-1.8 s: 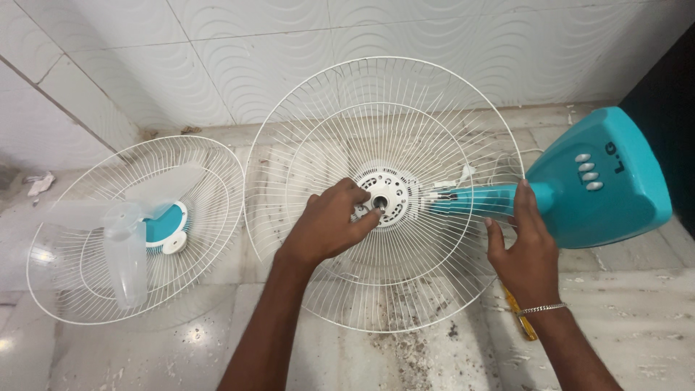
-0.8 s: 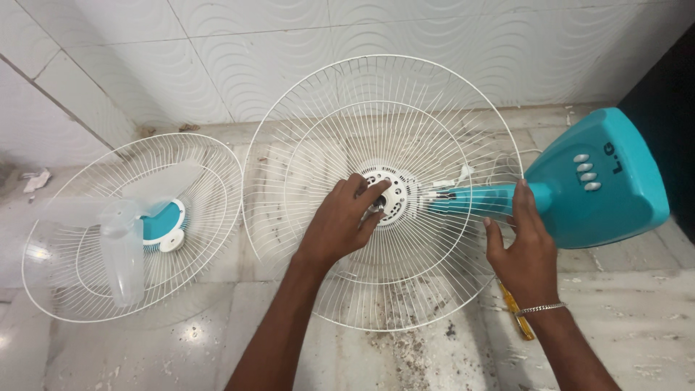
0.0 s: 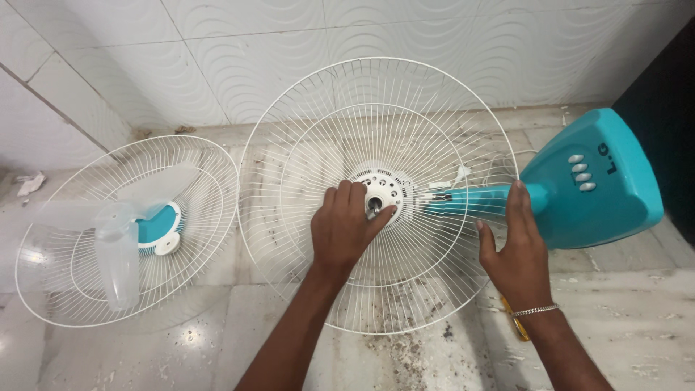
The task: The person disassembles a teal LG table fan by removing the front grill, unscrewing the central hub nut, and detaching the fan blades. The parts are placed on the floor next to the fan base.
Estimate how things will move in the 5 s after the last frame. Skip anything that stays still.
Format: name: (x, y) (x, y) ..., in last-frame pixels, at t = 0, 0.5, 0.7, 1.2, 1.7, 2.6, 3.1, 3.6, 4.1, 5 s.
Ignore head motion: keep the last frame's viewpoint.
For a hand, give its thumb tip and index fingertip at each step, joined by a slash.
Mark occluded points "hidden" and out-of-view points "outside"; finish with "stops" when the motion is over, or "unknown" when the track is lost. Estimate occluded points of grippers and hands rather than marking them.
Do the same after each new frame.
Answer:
left hand: (393, 211)/(363, 196) (375, 229)/(378, 188) (375, 225)/(376, 189) (396, 215)/(366, 191) (383, 229)/(371, 175) (362, 245)/(344, 181) (362, 239)/(347, 179) (371, 258)/(345, 180) stops
right hand: (480, 224)/(515, 180) (480, 224)/(514, 181) (480, 223)/(514, 182) (479, 223)/(515, 181) (475, 223)/(515, 179) (359, 225)/(380, 188) (356, 216)/(379, 189) (363, 224)/(367, 192) (383, 213)/(396, 200) (383, 215)/(375, 184)

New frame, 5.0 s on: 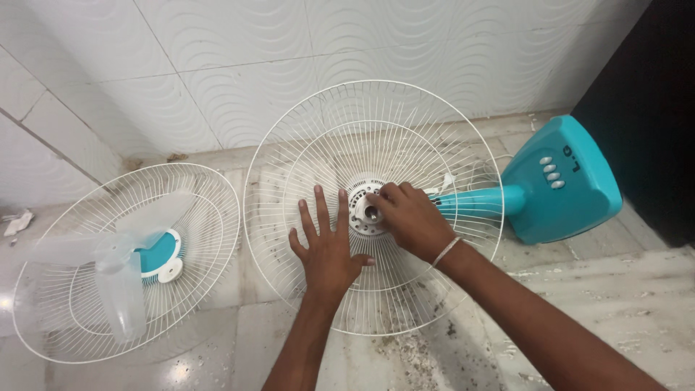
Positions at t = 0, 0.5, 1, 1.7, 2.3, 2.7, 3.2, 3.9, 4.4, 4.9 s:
left hand: (373, 262)/(342, 193) (373, 261)/(340, 192) (366, 253)/(340, 192) (374, 259)/(342, 191) (364, 233)/(357, 199) (370, 233)/(357, 204) (375, 233)/(365, 193) (371, 231)/(375, 198) (384, 218)/(362, 200) (363, 228)/(367, 193)
right hand: (381, 224)/(372, 195) (369, 223)/(389, 206) (355, 216)/(382, 207) (385, 234)/(384, 199) (468, 231)/(501, 183) (460, 230)/(497, 187) stops

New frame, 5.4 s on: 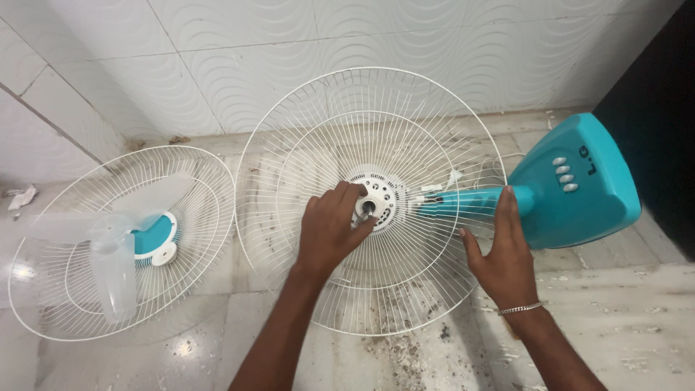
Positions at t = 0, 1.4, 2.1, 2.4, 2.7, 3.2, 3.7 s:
left hand: (374, 220)/(362, 197) (371, 224)/(364, 184) (385, 219)/(360, 193) (375, 234)/(376, 188) (378, 226)/(377, 192) (379, 218)/(360, 185) (368, 223)/(368, 193)
right hand: (462, 231)/(509, 186) (421, 269)/(425, 212) stops

